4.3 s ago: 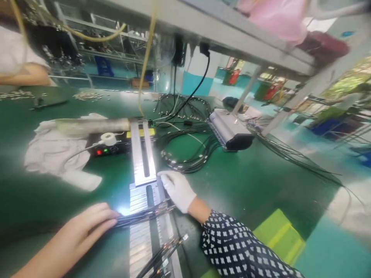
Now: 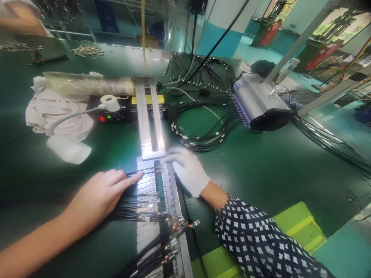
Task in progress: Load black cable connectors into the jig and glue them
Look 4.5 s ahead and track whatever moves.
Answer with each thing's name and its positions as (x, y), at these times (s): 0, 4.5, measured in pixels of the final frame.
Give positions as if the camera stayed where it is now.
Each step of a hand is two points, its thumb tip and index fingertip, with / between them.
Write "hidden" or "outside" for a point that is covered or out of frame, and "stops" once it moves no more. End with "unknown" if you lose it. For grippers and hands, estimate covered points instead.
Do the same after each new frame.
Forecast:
black cable with metal connector: (147, 170) (145, 180)
bundle of black connector cables: (125, 214) (119, 246)
left hand: (121, 182)/(141, 175) (91, 255)/(101, 250)
right hand: (173, 163)/(161, 164) (176, 178)/(174, 167)

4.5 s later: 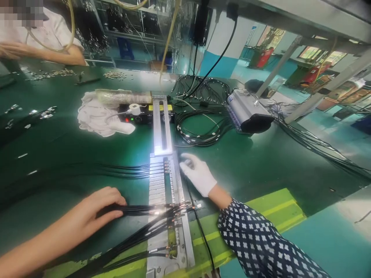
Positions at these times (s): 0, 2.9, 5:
bundle of black connector cables: (136, 210) (142, 201) (142, 201)
left hand: (119, 208)/(124, 209) (134, 188)/(153, 175) (129, 190)/(152, 183)
right hand: (180, 164)/(179, 156) (171, 172)/(169, 160) (178, 168)/(175, 160)

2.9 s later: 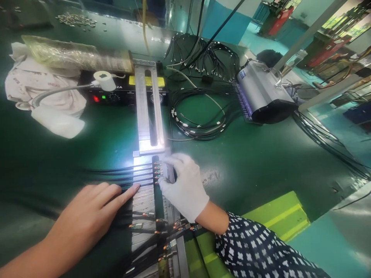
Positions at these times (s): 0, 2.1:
left hand: (110, 200)/(136, 185) (101, 210)/(134, 197)
right hand: (162, 176)/(159, 160) (171, 172)/(166, 162)

